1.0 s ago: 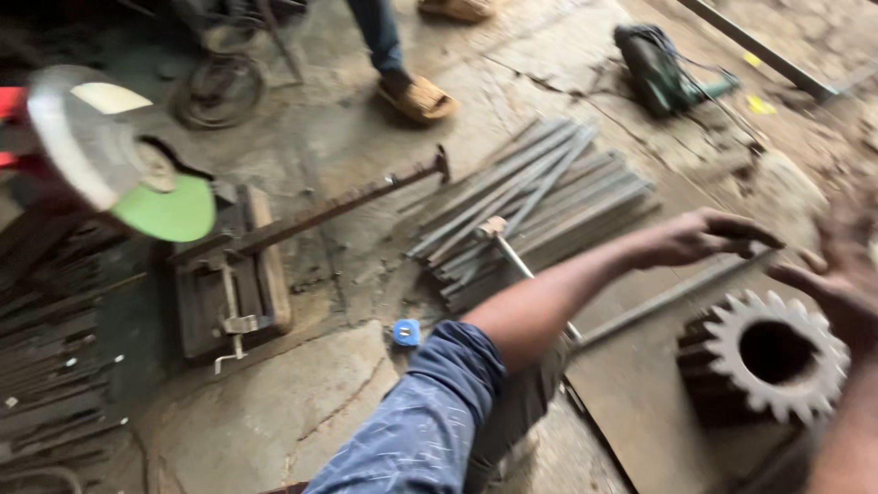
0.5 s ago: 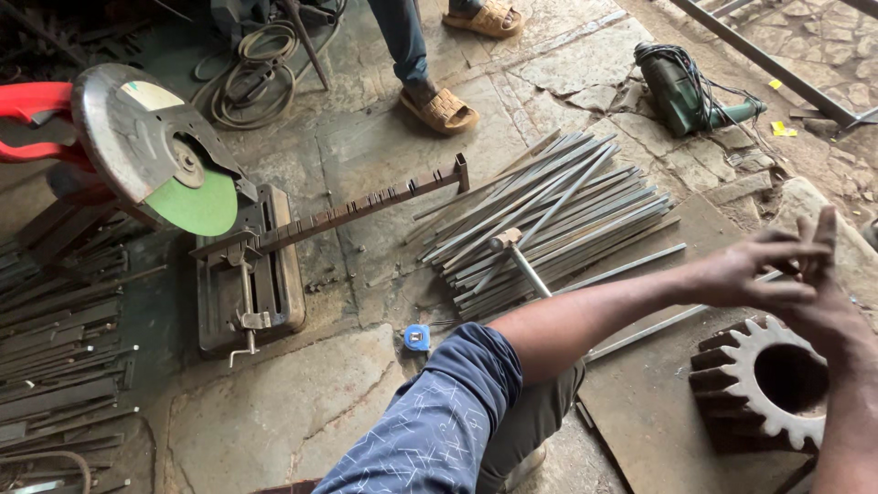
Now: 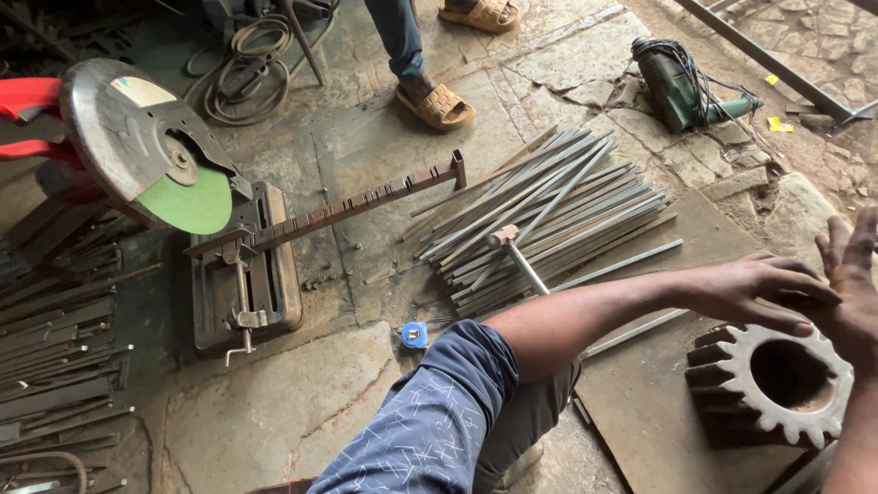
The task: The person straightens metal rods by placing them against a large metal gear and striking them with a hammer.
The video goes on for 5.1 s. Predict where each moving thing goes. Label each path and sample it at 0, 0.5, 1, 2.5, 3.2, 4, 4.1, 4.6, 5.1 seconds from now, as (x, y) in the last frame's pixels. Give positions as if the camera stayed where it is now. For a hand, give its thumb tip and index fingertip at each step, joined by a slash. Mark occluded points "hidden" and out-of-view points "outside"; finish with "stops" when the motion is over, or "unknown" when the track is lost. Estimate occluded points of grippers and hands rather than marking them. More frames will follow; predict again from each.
small hammer with metal handle: (528, 270) (528, 270) (528, 270) (788, 448) outside outside outside outside outside
thin square metal rod: (667, 318) (667, 318) (667, 318) (667, 318) (776, 328) outside outside outside (804, 377)
left hand: (799, 339)/(836, 302) (754, 269)/(743, 206) (691, 260)/(671, 220) (635, 338)/(620, 307) (623, 391)/(611, 365) (849, 378)/outside (848, 373)/outside (848, 371)/outside (738, 422)/(733, 445)
right hand: (783, 282)/(874, 211) (781, 292)/(857, 220) (748, 357)/(773, 276) outside outside outside outside outside outside

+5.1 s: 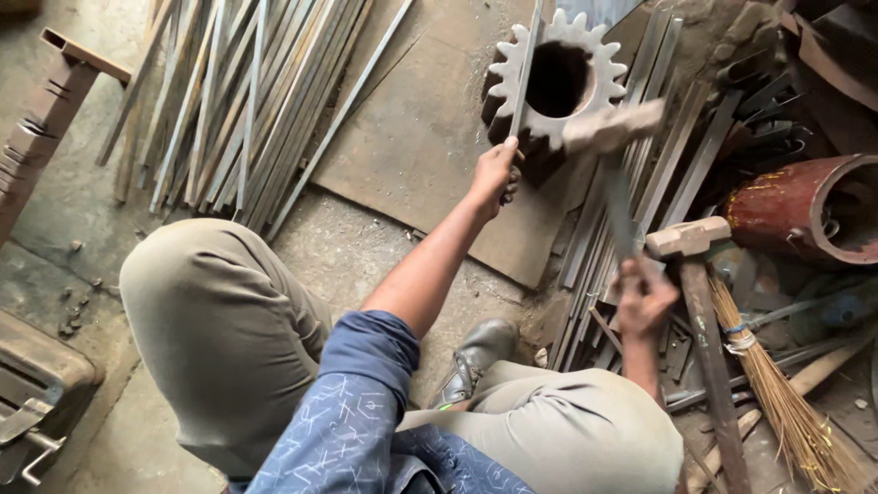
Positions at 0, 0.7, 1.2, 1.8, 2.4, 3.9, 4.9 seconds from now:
small hammer with metal handle: (619, 203) (682, 56) (607, 82) (594, 142) (516, 233) hidden hidden
thin square metal rod: (527, 69) (520, 99) (495, 173) (292, 89) (327, 30) (327, 30) hidden
left hand: (512, 138)/(518, 160) (489, 223)/(491, 246) (464, 298)/(464, 321) (394, 209)/(340, 153) (315, 165)/(310, 133) (244, 166)/(205, 96) outside
right hand: (629, 262)/(628, 249) (669, 137)/(655, 138) (617, 137)/(618, 139) (604, 187)/(588, 195) (545, 253)/(538, 270) (392, 80)/(388, 13) outside

